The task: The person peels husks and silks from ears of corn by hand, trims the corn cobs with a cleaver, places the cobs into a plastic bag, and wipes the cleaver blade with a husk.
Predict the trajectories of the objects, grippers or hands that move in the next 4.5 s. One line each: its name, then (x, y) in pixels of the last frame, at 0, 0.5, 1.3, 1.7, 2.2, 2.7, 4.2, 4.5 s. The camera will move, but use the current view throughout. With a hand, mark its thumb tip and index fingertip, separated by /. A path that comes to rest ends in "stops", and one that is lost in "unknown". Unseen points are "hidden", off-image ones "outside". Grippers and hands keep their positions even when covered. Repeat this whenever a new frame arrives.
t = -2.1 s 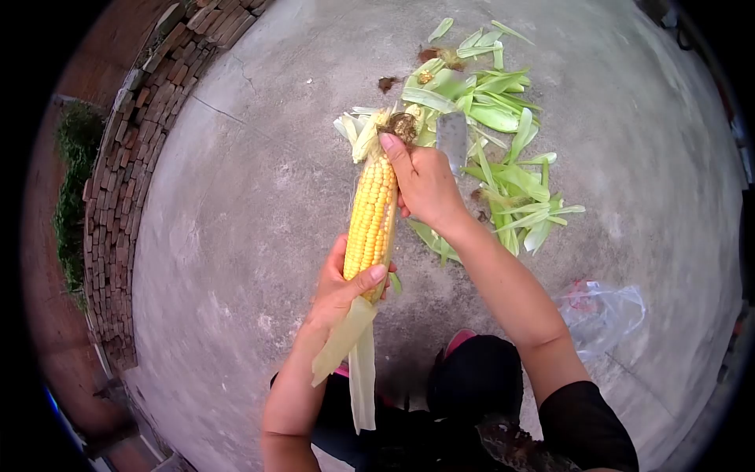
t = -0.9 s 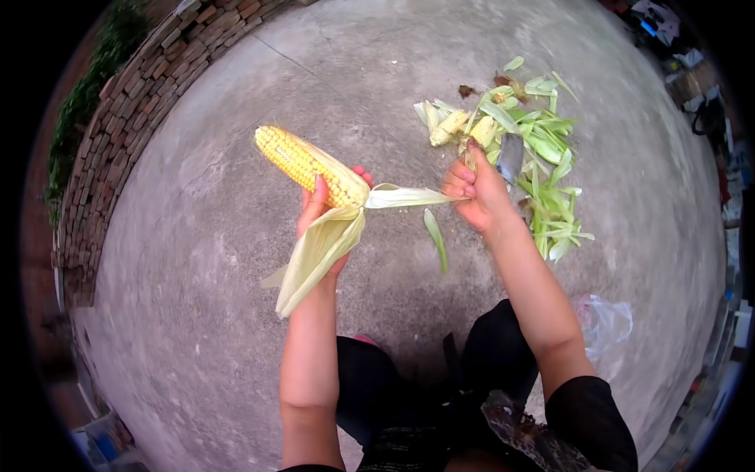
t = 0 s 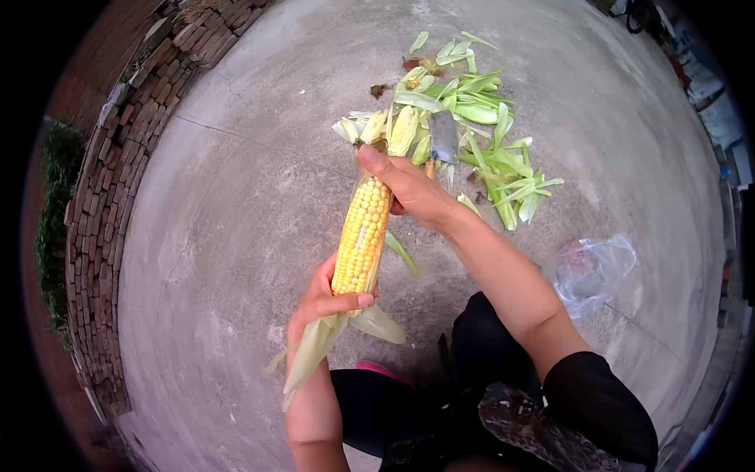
yellow ear of corn with peeled-back husks: (362, 234) (371, 220) (245, 240) (293, 228) (267, 237) (282, 218) (377, 208) (375, 208)
brown tuft of corn silk: (373, 149) (405, 129) (401, 152) (366, 226) stops
long pale husk leaf: (380, 323) (384, 314) (361, 240) (398, 298) (371, 283) (433, 232) hidden hidden
left hand: (367, 298)/(366, 247) (381, 247)/(356, 231) (255, 245)/(274, 227) (265, 240)/(318, 225) (244, 240)/(279, 225) (323, 232)/(289, 218) (389, 268)/(361, 233) (388, 262)/(369, 239)
right hand: (361, 157)/(362, 190) (384, 144)/(384, 155) (380, 178)/(403, 180) (354, 181)/(337, 186) (323, 263)/(359, 271) (328, 253)/(338, 237) (370, 144)/(380, 156) (388, 133)/(388, 162)

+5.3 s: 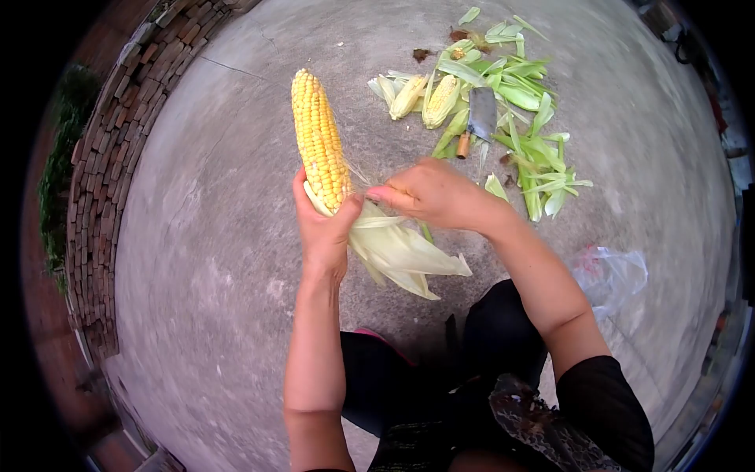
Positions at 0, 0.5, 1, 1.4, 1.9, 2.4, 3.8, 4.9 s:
yellow ear of corn with peeled-back husks: (321, 144) (363, 136) (356, 137) (342, 137) (362, 134) (356, 136) (346, 136) (363, 141)
left hand: (360, 194)/(316, 164) (403, 201)/(342, 158) (395, 200)/(338, 160) (386, 198)/(325, 160) (390, 201)/(336, 164) (396, 205)/(346, 165) (383, 205)/(330, 163) (388, 216)/(370, 175)
right hand: (372, 198)/(397, 205) (348, 176)/(389, 143) (410, 114)/(420, 133) (373, 148)/(400, 145) (394, 131)/(409, 144) (361, 161)/(391, 172) (379, 180)/(380, 182) (417, 115)/(432, 132)

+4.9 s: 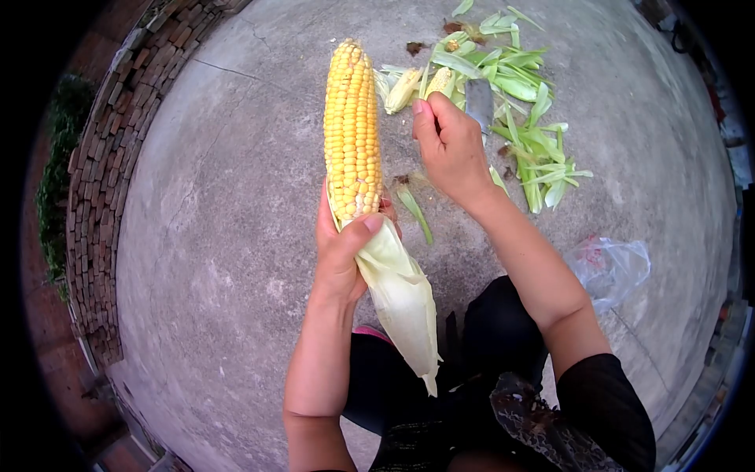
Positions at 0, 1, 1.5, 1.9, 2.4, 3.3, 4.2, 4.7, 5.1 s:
yellow ear of corn with peeled-back husks: (353, 136) (315, 141) (333, 139) (385, 139) (378, 139) (349, 129) (291, 143) (301, 144) (205, 175)
left hand: (381, 213)/(362, 171) (309, 220)/(352, 150) (330, 233)/(362, 141) (374, 227)/(395, 176) (397, 214)/(380, 169) (387, 200)/(324, 164) (321, 220)/(331, 156) (288, 181)/(332, 160) (208, 200)/(237, 167)
right hand: (409, 108)/(426, 124) (358, 157)/(386, 161) (413, 109)/(428, 103) (370, 148)/(394, 135) (419, 98)/(432, 112) (410, 106)/(428, 117) (357, 161)/(366, 144) (346, 219)/(378, 204) (386, 225)/(410, 218)

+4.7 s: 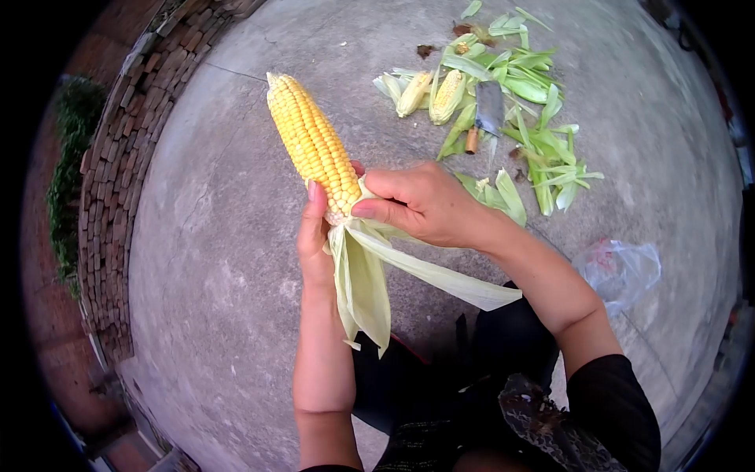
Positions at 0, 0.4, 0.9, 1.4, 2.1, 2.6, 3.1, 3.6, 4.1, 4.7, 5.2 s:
yellow ear of corn with peeled-back husks: (314, 147) (221, 176) (302, 167) (273, 170) (343, 164) (344, 166) (338, 167) (376, 167) (405, 173) (416, 173) (398, 154)
left hand: (302, 182)/(344, 163) (224, 201)/(252, 169) (308, 214)/(331, 146) (278, 182)/(295, 155) (346, 184)/(370, 156) (406, 231)/(372, 170) (402, 234)/(361, 153) (414, 247)/(399, 182) (426, 259)/(417, 189) (431, 251)/(418, 184) (420, 214)/(375, 147)
right hand: (358, 219)/(388, 205) (396, 225)/(420, 219) (362, 226)/(405, 202) (399, 206)/(423, 209) (404, 131)/(424, 142) (362, 198)/(399, 196) (398, 145)/(411, 151) (407, 133)/(424, 149) (404, 140)/(434, 150) (427, 121)/(449, 134) (404, 158)/(429, 172)

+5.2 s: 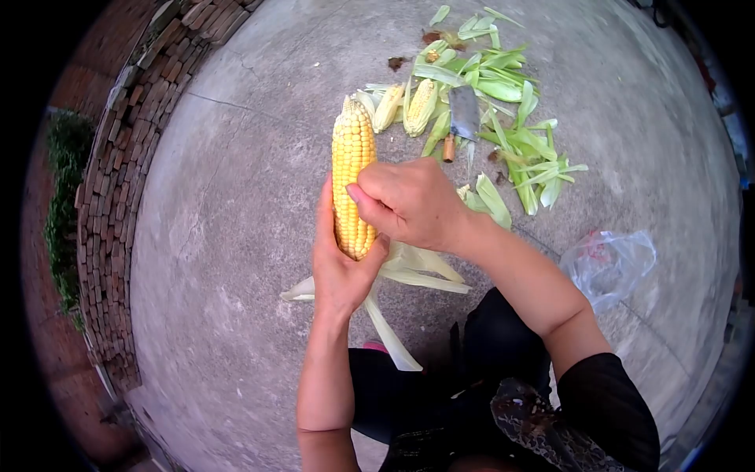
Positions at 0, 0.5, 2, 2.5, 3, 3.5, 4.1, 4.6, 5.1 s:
yellow ear of corn with peeled-back husks: (354, 181) (345, 180) (355, 175) (357, 193) (351, 198) (325, 184) (317, 188) (335, 190) (324, 188)
left hand: (384, 235)/(335, 175) (379, 231)/(315, 181) (342, 231)/(318, 187) (332, 235)/(323, 190) (327, 238)/(319, 195) (324, 235)/(287, 202) (325, 238)/(281, 206) (329, 240)/(294, 205) (350, 235)/(304, 202)
right hand: (355, 186)/(383, 195) (346, 177)/(382, 160) (351, 209)/(359, 198) (374, 165)/(367, 140) (341, 178)/(360, 151) (362, 83)/(388, 78) (359, 117)/(373, 121) (348, 91)/(374, 95) (335, 141)/(359, 146)

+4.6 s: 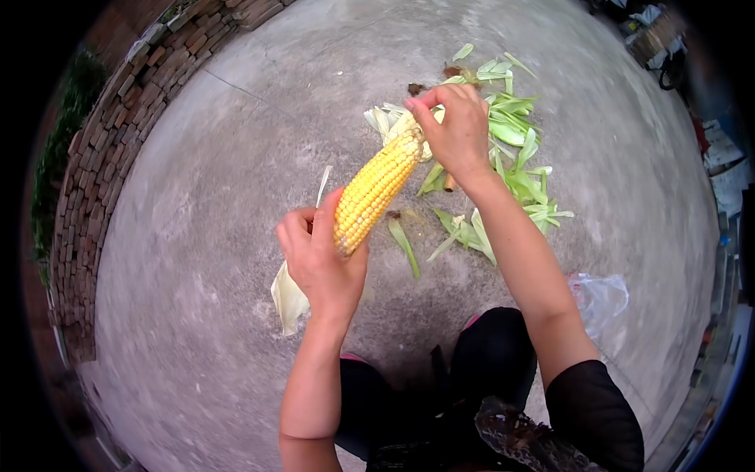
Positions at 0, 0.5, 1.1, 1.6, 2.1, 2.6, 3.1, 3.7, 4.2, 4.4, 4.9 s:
yellow ear of corn with peeled-back husks: (377, 189) (367, 185) (377, 187) (370, 175) (380, 173) (403, 193) (398, 191) (361, 184) stops
left hand: (357, 237)/(337, 194) (379, 236)/(340, 195) (361, 232)/(341, 190) (396, 229)/(367, 198) (398, 231)/(379, 198) (391, 256)/(402, 220) (372, 241)/(407, 216) (344, 240)/(378, 208) (358, 237)/(374, 214) (371, 237)/(367, 209) (359, 226)/(378, 194)
right hand: (408, 104)/(427, 113) (392, 144)/(409, 154) (406, 146)/(421, 157) (391, 166)/(411, 176) (450, 129)/(447, 140) (440, 123)/(440, 144) (408, 154)/(423, 154) (378, 184)/(393, 191) (389, 187)/(390, 192) (396, 189)/(399, 196) (436, 148)/(441, 143)

